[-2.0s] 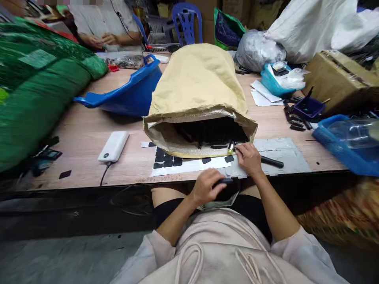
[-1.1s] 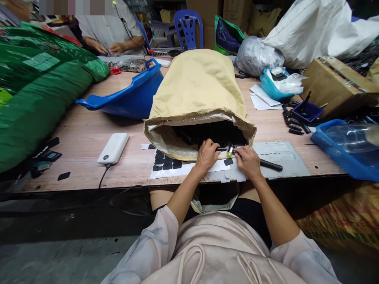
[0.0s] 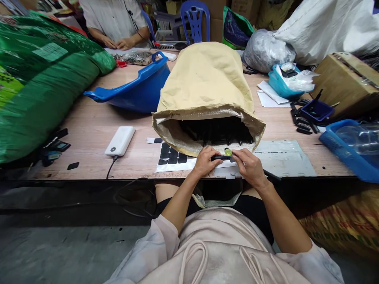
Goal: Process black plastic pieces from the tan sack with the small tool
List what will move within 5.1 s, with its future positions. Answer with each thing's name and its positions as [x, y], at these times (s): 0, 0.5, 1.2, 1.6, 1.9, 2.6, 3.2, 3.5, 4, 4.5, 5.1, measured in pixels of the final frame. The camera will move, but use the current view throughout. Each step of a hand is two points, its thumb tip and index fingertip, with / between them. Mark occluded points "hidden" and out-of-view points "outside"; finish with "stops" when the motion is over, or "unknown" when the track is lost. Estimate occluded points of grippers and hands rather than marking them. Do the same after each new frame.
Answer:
small hammer with yellow-tipped head and black handle: [254, 166] [244, 170] [259, 163] [260, 158] [260, 157] [260, 157] [258, 157] [259, 158] [259, 160] [245, 170] [250, 171]
black plastic piece: [220, 158] [216, 156] [222, 157] [221, 156] [236, 186] hidden hidden hidden hidden hidden hidden
black plastic piece: hidden hidden hidden hidden hidden hidden [220, 142] [219, 149] [218, 159] stops
left hand: [221, 160]/[221, 156] [221, 158]/[220, 157] [221, 159]/[221, 156] [222, 158]/[221, 156] [233, 187]/[234, 182] [220, 195]/[223, 189] [220, 144]/[220, 141] [219, 152]/[219, 150] [219, 162]/[219, 157] stops
right hand: [234, 156]/[229, 151] [226, 159]/[220, 155] [240, 150]/[236, 146] [241, 149]/[238, 146] [240, 149]/[238, 146] [240, 149]/[238, 146] [240, 149]/[237, 146] [239, 149]/[237, 146] [241, 149]/[236, 144] [226, 160]/[220, 154] [232, 160]/[226, 155]

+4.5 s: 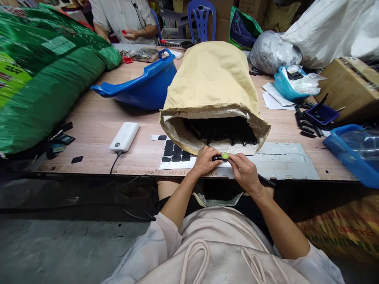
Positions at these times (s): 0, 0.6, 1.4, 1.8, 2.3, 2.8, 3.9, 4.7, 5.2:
small hammer with yellow-tipped head and black handle: [249, 171] [253, 172] [259, 160] [258, 159] [259, 159] [259, 159] [258, 165] [257, 170] [256, 174]
black plastic piece: [219, 159] [220, 158] [226, 169] [218, 189] hidden hidden hidden hidden hidden
black plastic piece: hidden hidden hidden hidden hidden [199, 139] [222, 159] stops
left hand: [222, 161]/[221, 157] [222, 161]/[222, 157] [229, 173]/[227, 170] [219, 195]/[220, 189] [216, 143]/[215, 142] [202, 140]/[201, 138] [225, 161]/[225, 157] stops
right hand: [230, 160]/[223, 154] [236, 160]/[229, 155] [239, 152]/[236, 149] [239, 152]/[236, 150] [239, 152]/[236, 150] [239, 152]/[237, 150] [239, 155]/[235, 150] [241, 158]/[234, 151] [239, 161]/[232, 157]

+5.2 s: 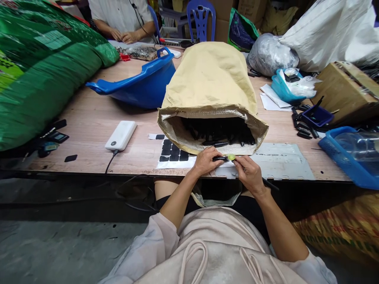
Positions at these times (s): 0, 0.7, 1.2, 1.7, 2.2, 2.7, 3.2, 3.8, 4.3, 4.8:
small hammer with yellow-tipped head and black handle: [253, 174] [259, 162] [259, 163] [259, 163] [259, 163] [258, 163] [260, 175] [244, 179] [248, 177] [263, 168]
black plastic piece: [220, 159] [221, 160] [228, 199] hidden hidden hidden hidden hidden hidden hidden
black plastic piece: [221, 144] [221, 144] [221, 144] [221, 144] [221, 144] [221, 159] stops
left hand: [223, 161]/[223, 157] [224, 164]/[221, 158] [226, 202]/[229, 198] [218, 202]/[222, 193] [219, 148]/[221, 143] [220, 162]/[219, 159] stops
right hand: [237, 161]/[231, 156] [241, 153]/[237, 149] [240, 153]/[237, 151] [240, 153]/[237, 150] [240, 154]/[237, 150] [240, 154]/[241, 153] [243, 161]/[240, 156] [231, 164]/[226, 155] [234, 162]/[229, 154] [248, 157]/[243, 151]

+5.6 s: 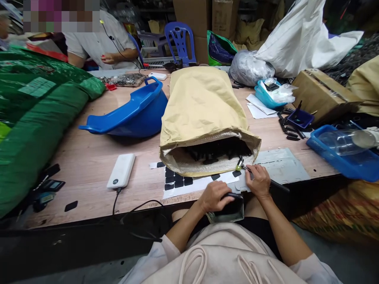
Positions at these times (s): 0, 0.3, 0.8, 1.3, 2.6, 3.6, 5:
small hammer with yellow-tipped head and black handle: [264, 177] [263, 178] [263, 178] [262, 179] [252, 193] [256, 191] [261, 178]
black plastic piece: [232, 196] [228, 206] hidden hidden hidden hidden hidden
black plastic piece: hidden hidden hidden [212, 164] [223, 175] [224, 175] [224, 196]
left hand: [235, 199]/[231, 196] [225, 208]/[226, 205] [225, 178]/[228, 176] [212, 165]/[211, 163] [224, 177]/[222, 174] [224, 178]/[222, 175] [230, 191]/[228, 185]
right hand: [248, 169]/[246, 166] [248, 170]/[246, 166] [247, 171]/[244, 166] [245, 172]/[242, 166] [242, 187]/[234, 175] [247, 183]/[240, 172] [250, 175]/[245, 165]

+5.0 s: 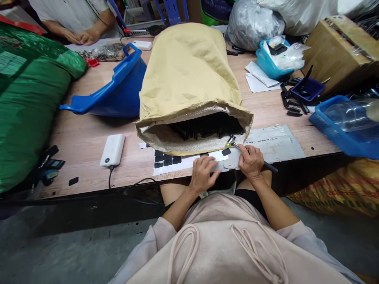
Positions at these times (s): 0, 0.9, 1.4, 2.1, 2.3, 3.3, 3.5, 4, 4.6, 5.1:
small hammer with yellow-tipped head and black handle: [253, 157] [253, 156] [255, 161] [238, 173] [240, 171] [251, 161] stops
black plastic piece: hidden hidden hidden hidden hidden hidden hidden hidden [206, 137] [214, 153]
left hand: [219, 169]/[218, 164] [211, 154]/[212, 150] [215, 157]/[214, 153] [215, 156]/[215, 152] [215, 156]/[214, 152] [215, 156]/[214, 153] [215, 157]/[214, 153] [218, 184]/[221, 180] [207, 141]/[211, 134] [214, 155]/[215, 152]
right hand: [242, 154]/[238, 145] [243, 153]/[241, 143] [246, 156]/[247, 155] [230, 169]/[224, 158] [233, 168]/[227, 156] [245, 156]/[241, 148] stops

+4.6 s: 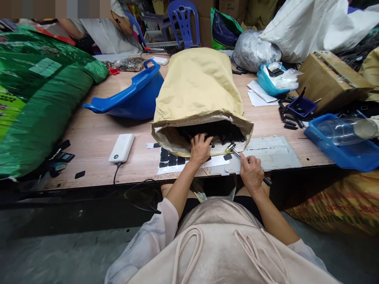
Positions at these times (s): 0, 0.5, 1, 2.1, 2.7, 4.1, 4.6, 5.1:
small hammer with yellow-tipped head and black handle: [250, 166] [251, 166] [241, 176] [250, 166] [254, 163] [253, 163] [241, 171] [238, 172]
black plastic piece: [210, 143] [215, 158] [214, 158] [215, 159] [215, 162] hidden hidden hidden
left hand: [210, 146]/[214, 140] [216, 160]/[217, 157] [216, 160]/[217, 156] [217, 161]/[217, 157] [217, 164]/[216, 160] [218, 156]/[218, 152] stops
right hand: [244, 162]/[240, 153] [243, 161]/[241, 154] [233, 171]/[230, 162] [244, 161]/[240, 154] [246, 160]/[243, 152] [245, 159]/[244, 153] [235, 165]/[232, 160] [233, 167]/[226, 159]

